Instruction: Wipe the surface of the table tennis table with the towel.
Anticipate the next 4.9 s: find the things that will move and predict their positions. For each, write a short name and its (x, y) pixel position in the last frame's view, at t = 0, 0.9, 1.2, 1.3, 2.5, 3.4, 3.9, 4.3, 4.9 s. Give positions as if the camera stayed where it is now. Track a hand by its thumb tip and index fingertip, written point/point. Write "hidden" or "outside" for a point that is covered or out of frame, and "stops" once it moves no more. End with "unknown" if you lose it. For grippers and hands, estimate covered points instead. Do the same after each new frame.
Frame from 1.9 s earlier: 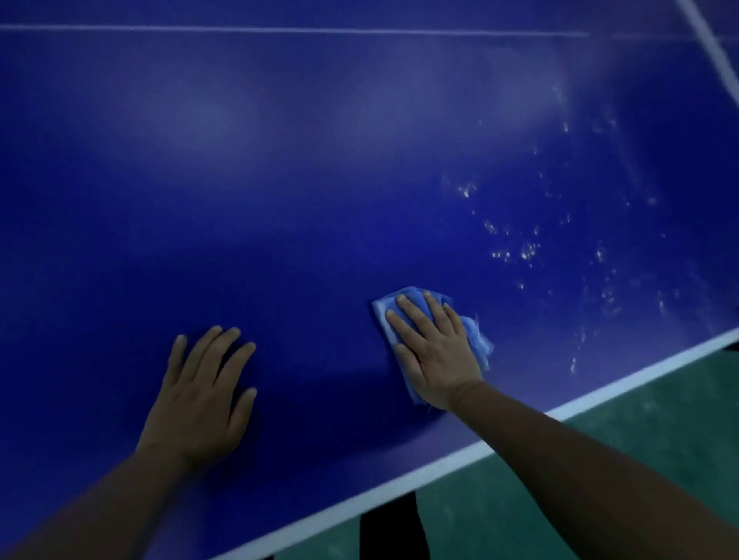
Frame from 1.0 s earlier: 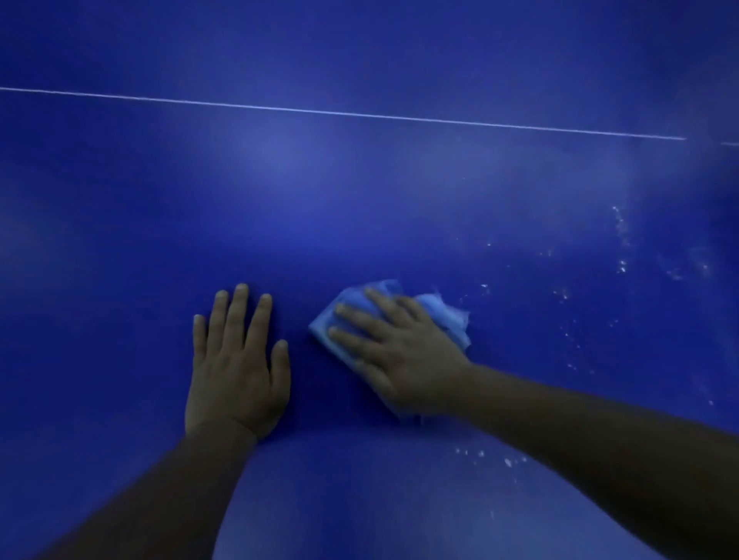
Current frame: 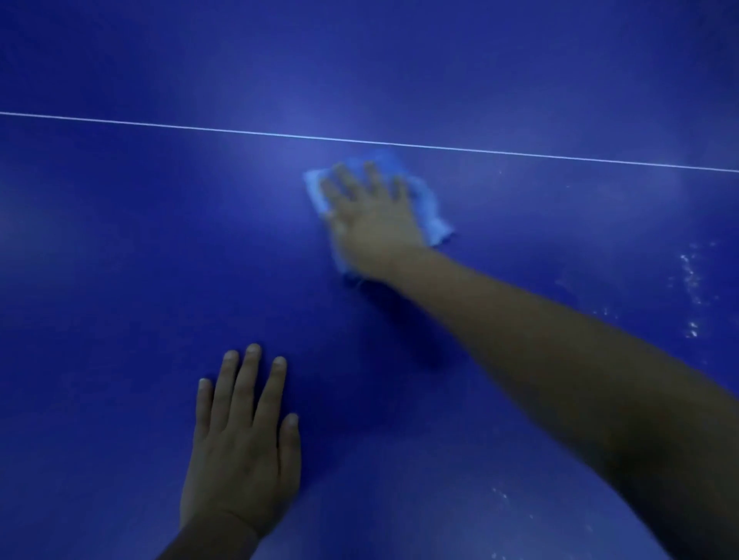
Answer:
light blue towel: (376, 214) (492, 215) (440, 357) (472, 302) (541, 255) outside outside outside outside
left hand: (288, 414)/(272, 360) (290, 414)/(271, 360) (287, 412)/(272, 362) (288, 412)/(272, 362) (288, 409)/(270, 358) (296, 441)/(275, 368) outside outside outside
right hand: (340, 213)/(333, 181) (450, 192)/(462, 161) (435, 402)/(398, 388) (450, 319)/(421, 304) (495, 257)/(482, 225) outside outside outside outside

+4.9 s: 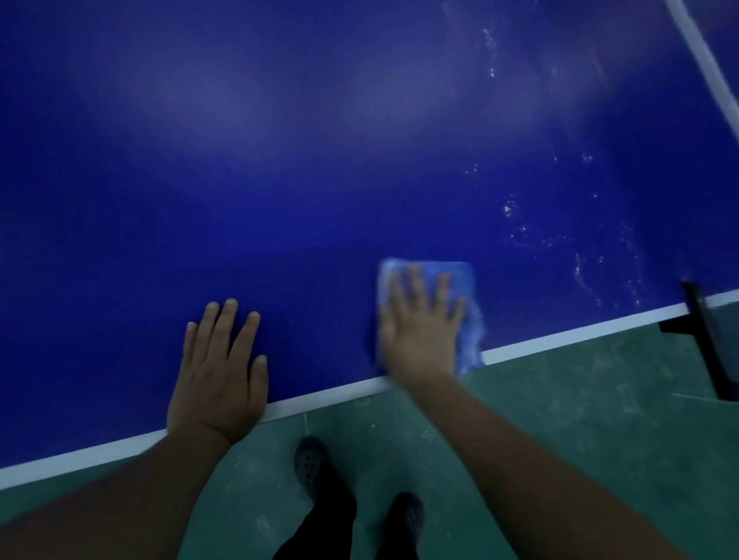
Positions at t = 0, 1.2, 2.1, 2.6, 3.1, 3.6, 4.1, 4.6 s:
light blue towel: (428, 318) (443, 314) (471, 142) (453, 58) (421, 51) (507, 1) outside (491, 17)
left hand: (259, 354)/(248, 316) (262, 354)/(243, 315) (373, 161)/(344, 143) (381, 100)/(352, 82) (375, 108)/(350, 91) stops
right hand: (390, 309)/(395, 273) (405, 320)/(404, 282) (441, 146)/(429, 129) (423, 57)/(415, 40) (389, 50)/(381, 35) outside outside (463, 11)/outside

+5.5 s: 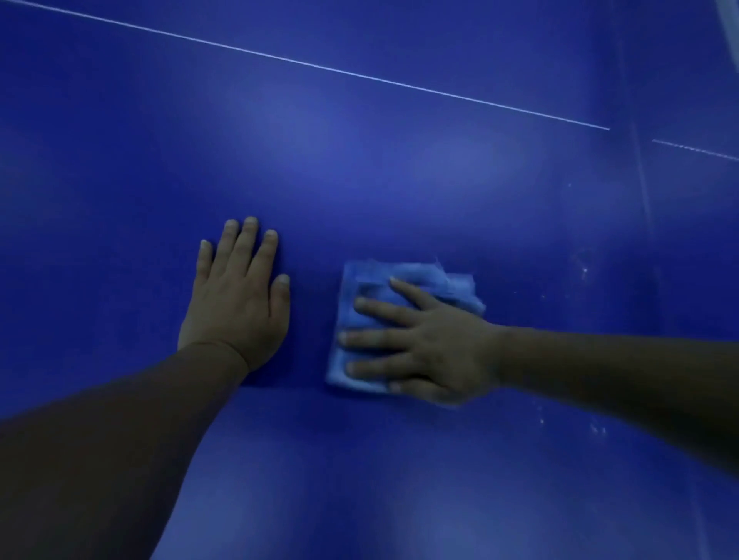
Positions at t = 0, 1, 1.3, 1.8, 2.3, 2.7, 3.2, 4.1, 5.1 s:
light blue towel: (402, 327) (356, 350) (461, 372) (511, 413) outside outside outside outside outside
left hand: (282, 274)/(265, 233) outside/(126, 494) outside outside outside outside outside outside outside
right hand: (388, 373)/(352, 351) (315, 387)/(291, 343) (418, 391)/(396, 346) (462, 411)/(449, 359) outside outside outside outside/(427, 546) outside

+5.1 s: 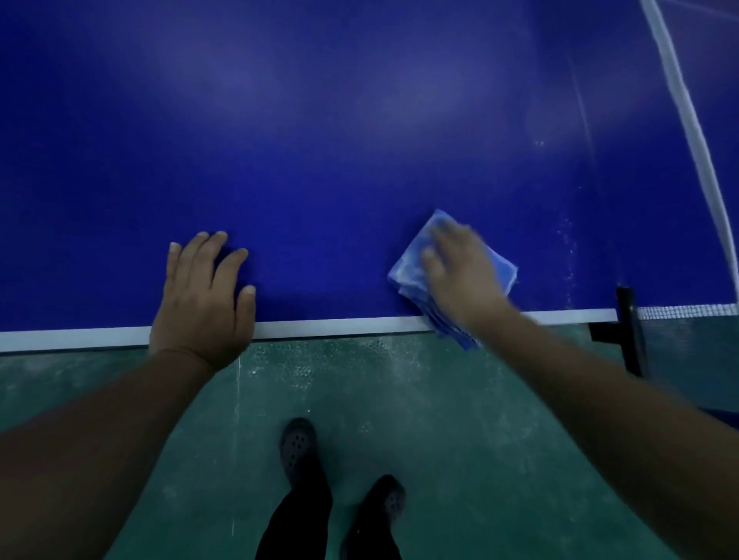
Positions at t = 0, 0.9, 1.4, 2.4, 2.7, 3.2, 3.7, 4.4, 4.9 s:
light blue towel: (451, 276) (356, 231) (477, 292) (481, 3) outside outside (546, 91) (581, 271) (611, 353)
left hand: (245, 284)/(231, 254) (252, 284)/(243, 252) (257, 289)/(255, 258) (431, 58)/(414, 43) (427, 66)/(414, 48) (428, 69)/(413, 50) (435, 57)/(418, 37) (462, 206)/(461, 195) (463, 210)/(460, 194)
right hand: (435, 247)/(438, 224) (321, 235)/(320, 204) (442, 294)/(442, 263) outside outside outside (530, 61)/(548, 58) (566, 240)/(581, 241) (627, 332)/(634, 335)

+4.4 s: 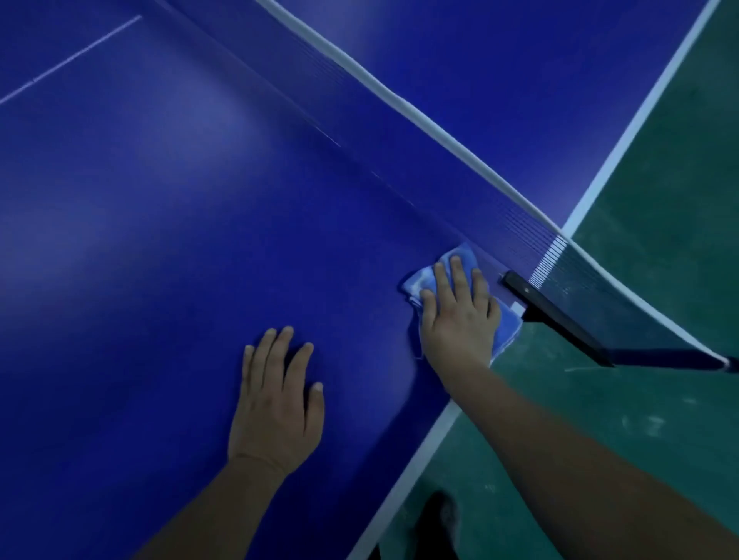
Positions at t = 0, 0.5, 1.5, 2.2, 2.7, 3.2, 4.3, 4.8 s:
light blue towel: (462, 306) (544, 365) (541, 377) (478, 293) (473, 291) (491, 299) (275, 108) (285, 89)
left hand: (314, 378)/(305, 347) (319, 379)/(304, 346) (315, 378)/(302, 344) (316, 376)/(305, 343) (315, 375)/(304, 342) (315, 375)/(305, 344) (198, 278)/(174, 269) (200, 278)/(179, 272)
right hand: (427, 293)/(439, 267) (541, 338)/(547, 323) (544, 353)/(539, 341) (458, 282)/(458, 268) (452, 296)/(452, 267) (465, 291)/(477, 264) (252, 110)/(250, 74) (251, 75)/(254, 58)

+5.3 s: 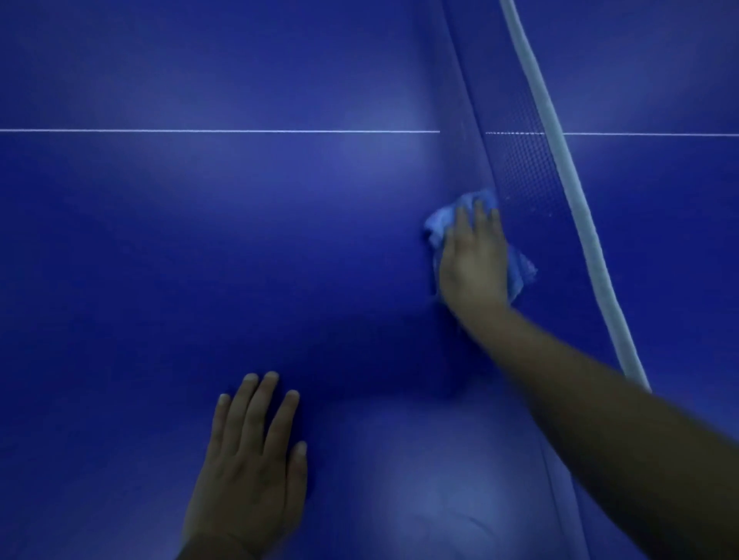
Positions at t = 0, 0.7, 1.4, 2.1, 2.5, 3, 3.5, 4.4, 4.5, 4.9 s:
light blue towel: (476, 248) (484, 326) (354, 552) outside outside outside outside (436, 439) (489, 423) (523, 438)
left hand: (300, 435)/(284, 392) (298, 438)/(287, 394) outside outside outside outside outside outside outside outside
right hand: (455, 234)/(461, 211) (459, 315)/(460, 285) outside/(314, 512) outside outside outside outside (398, 438)/(412, 391) (459, 415)/(478, 375) (490, 420)/(521, 383)

